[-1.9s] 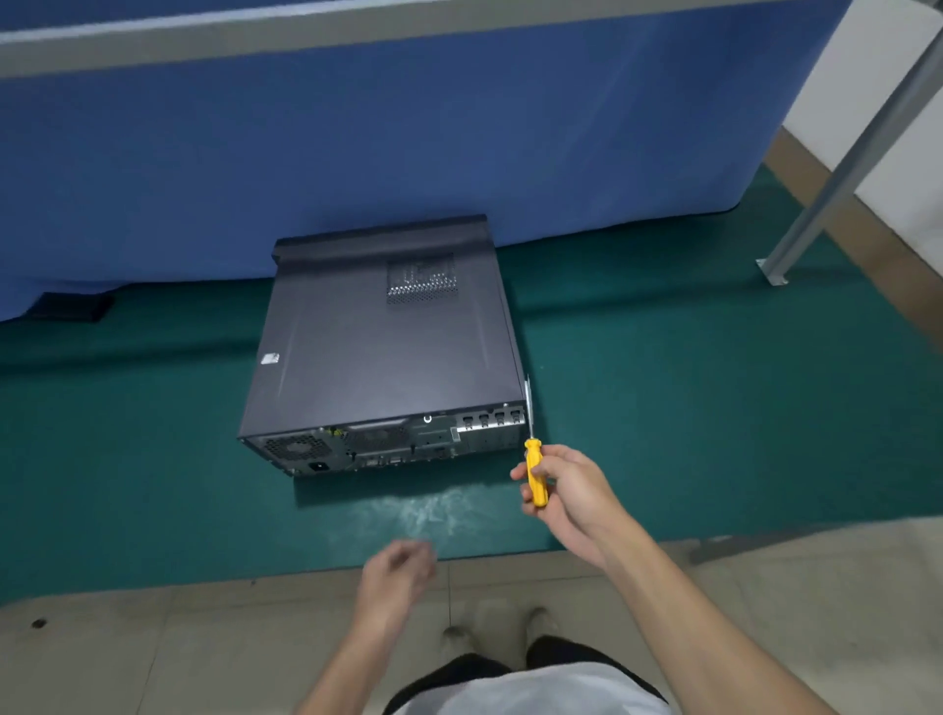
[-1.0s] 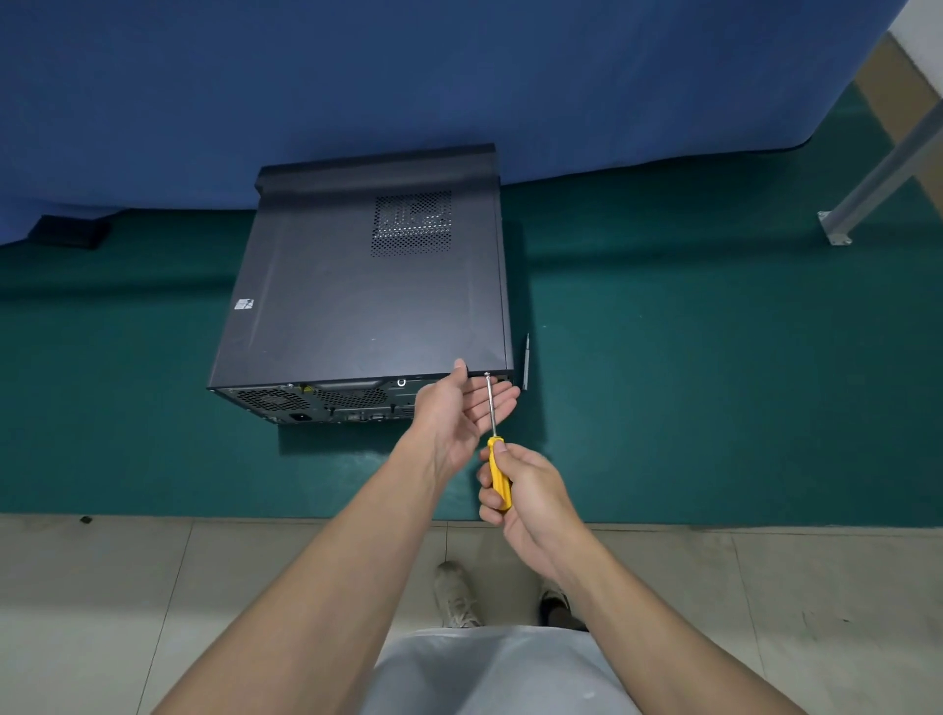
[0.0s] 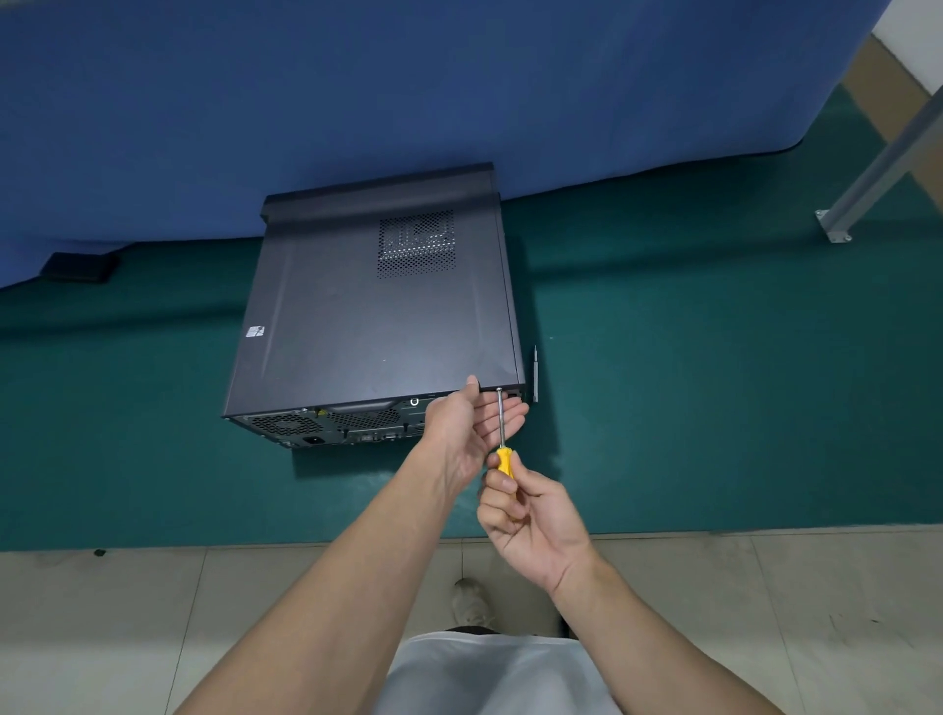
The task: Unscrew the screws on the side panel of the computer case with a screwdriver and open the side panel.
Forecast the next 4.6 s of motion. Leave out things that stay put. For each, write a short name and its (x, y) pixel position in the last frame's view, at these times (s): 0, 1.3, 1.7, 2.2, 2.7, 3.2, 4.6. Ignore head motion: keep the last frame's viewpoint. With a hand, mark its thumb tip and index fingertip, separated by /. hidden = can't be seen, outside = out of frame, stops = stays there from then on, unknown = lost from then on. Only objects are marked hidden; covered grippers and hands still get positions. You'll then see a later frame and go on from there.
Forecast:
left hand: (477, 382)/(508, 401) (506, 410)/(503, 401) (509, 411)/(499, 398) (504, 410)/(501, 396) stops
right hand: (502, 454)/(494, 462) (488, 483)/(489, 482) (486, 486)/(495, 476) (487, 488)/(486, 481) (494, 488)/(491, 483) (488, 493)/(477, 485) (498, 485)/(487, 485)

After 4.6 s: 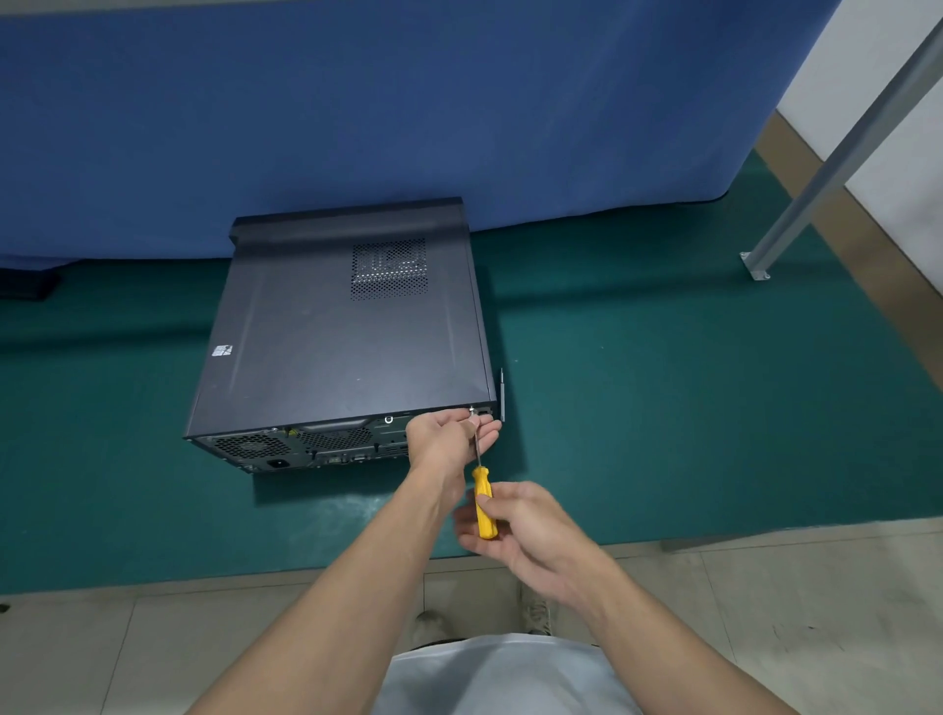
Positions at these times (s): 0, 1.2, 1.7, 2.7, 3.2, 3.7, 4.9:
yellow-handled screwdriver: (482, 479) (572, 379) (560, 323) (552, 314) (470, 358) (362, 437) (273, 499)
small silver screw: (471, 411) (536, 397) hidden hidden (527, 305) stops
left hand: (472, 425)/(474, 415) (533, 393)/(538, 398) (470, 316)/(438, 297) (471, 319)/(439, 300) (392, 390)/(379, 367) (269, 420)/(269, 409) (247, 422)/(282, 441)
right hand: (473, 499)/(461, 500) (539, 387)/(545, 400) (558, 331)/(567, 341) (545, 316)/(555, 315) (460, 357)/(463, 378) (353, 438)/(349, 467) (277, 490)/(252, 514)

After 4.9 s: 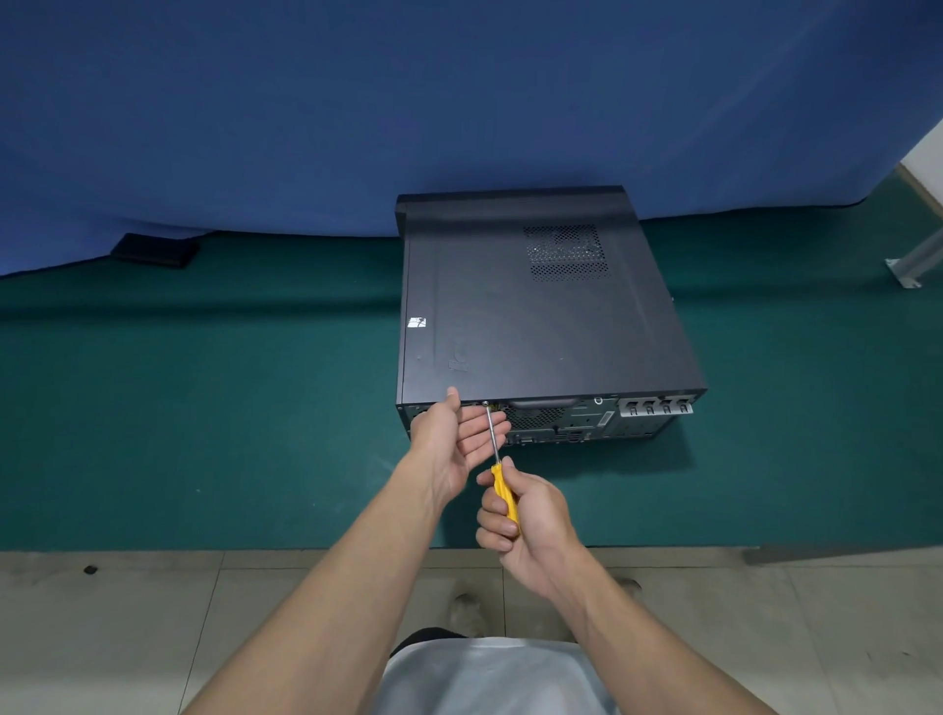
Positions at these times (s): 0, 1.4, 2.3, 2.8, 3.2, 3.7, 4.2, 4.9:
left hand: (456, 393)/(493, 414) (492, 429)/(490, 412) (493, 425)/(493, 414) (495, 425)/(495, 414) (492, 421)/(492, 413) (491, 420)/(493, 412) (495, 423)/(496, 413) (501, 425)/(495, 415)
right hand: (500, 461)/(483, 483) (483, 476)/(463, 495) (484, 482)/(484, 507) (490, 497)/(499, 509) (470, 503)/(461, 505) (478, 502)/(465, 503) (481, 499)/(473, 497) (485, 502)/(487, 496)

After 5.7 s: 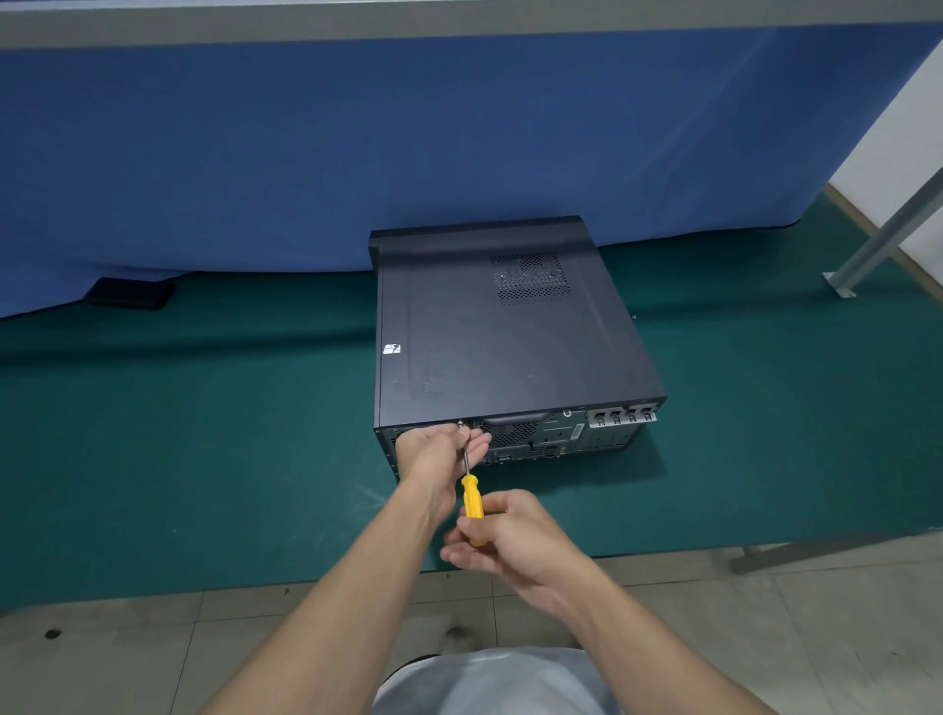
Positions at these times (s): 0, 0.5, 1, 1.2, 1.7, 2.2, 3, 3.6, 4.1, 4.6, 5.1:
yellow-handled screwdriver: (470, 485) (467, 486) (472, 488) (466, 488) (474, 484) (532, 486) (709, 348) (651, 306) (664, 310) (682, 385) (681, 449)
small silver screw: (461, 423) (461, 424) (462, 424) (460, 424) (462, 427) (472, 425) hidden hidden (642, 315) stops
left hand: (467, 437)/(467, 430) (469, 438)/(469, 431) (469, 440)/(467, 433) (465, 438)/(464, 429) (468, 425)/(471, 430) (471, 419)/(480, 424) (621, 338)/(601, 321) (600, 312)/(565, 295) (605, 310)/(569, 293) (594, 350)/(588, 335) (594, 389)/(610, 430)
right hand: (459, 524)/(455, 520) (456, 524)/(456, 519) (461, 523)/(462, 514) (455, 517)/(455, 514) (463, 501)/(474, 500) (522, 503)/(530, 500) (669, 351)/(673, 353) (650, 311)/(648, 314) (662, 318)/(664, 314) (675, 387)/(670, 400) (675, 449)/(661, 468)

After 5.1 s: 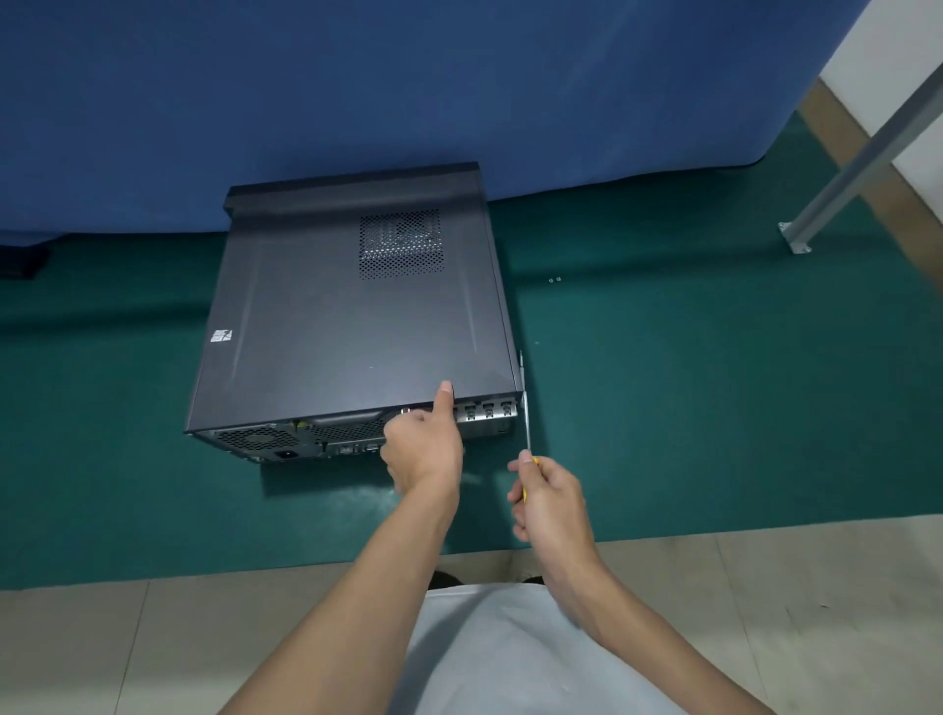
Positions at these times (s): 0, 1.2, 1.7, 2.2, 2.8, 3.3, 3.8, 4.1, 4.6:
yellow-handled screwdriver: (529, 453) (490, 470) (486, 467) (487, 470) (495, 470) (490, 474) (482, 479) (486, 475) (493, 475)
left hand: (440, 383)/(452, 431) (447, 383)/(484, 415) (445, 383)/(486, 413) (498, 425)/(490, 417) (492, 427)/(486, 416) stops
right hand: (522, 452)/(504, 473) (489, 456)/(480, 472) (492, 444)/(480, 470) (487, 442)/(482, 473) (488, 494)/(487, 486) (485, 516)/(486, 500) (466, 508)/(484, 493) (469, 512)/(468, 495) (480, 513)/(483, 494)

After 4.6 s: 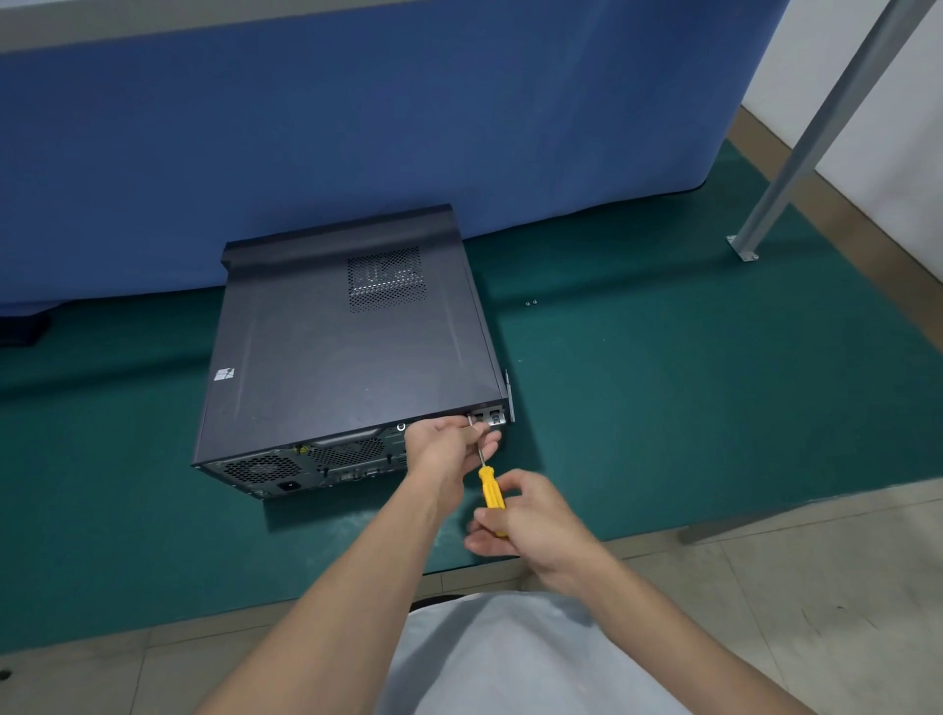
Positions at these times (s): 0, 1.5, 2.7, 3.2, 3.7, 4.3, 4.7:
yellow-handled screwdriver: (488, 478) (481, 481) (539, 481) (564, 390) (554, 317) (505, 297) (524, 291)
small silver screw: (470, 419) (470, 419) (473, 423) (524, 395) hidden hidden hidden
left hand: (480, 434)/(474, 423) (477, 431)/(470, 422) (469, 421)/(478, 427) (514, 394)/(516, 407) (440, 317)/(406, 300) stops
right hand: (478, 515)/(480, 497) (466, 502)/(474, 498) (543, 498)/(544, 502) (526, 395)/(528, 400) (536, 322)/(537, 330) (510, 301)/(507, 300) (511, 289)/(512, 307)

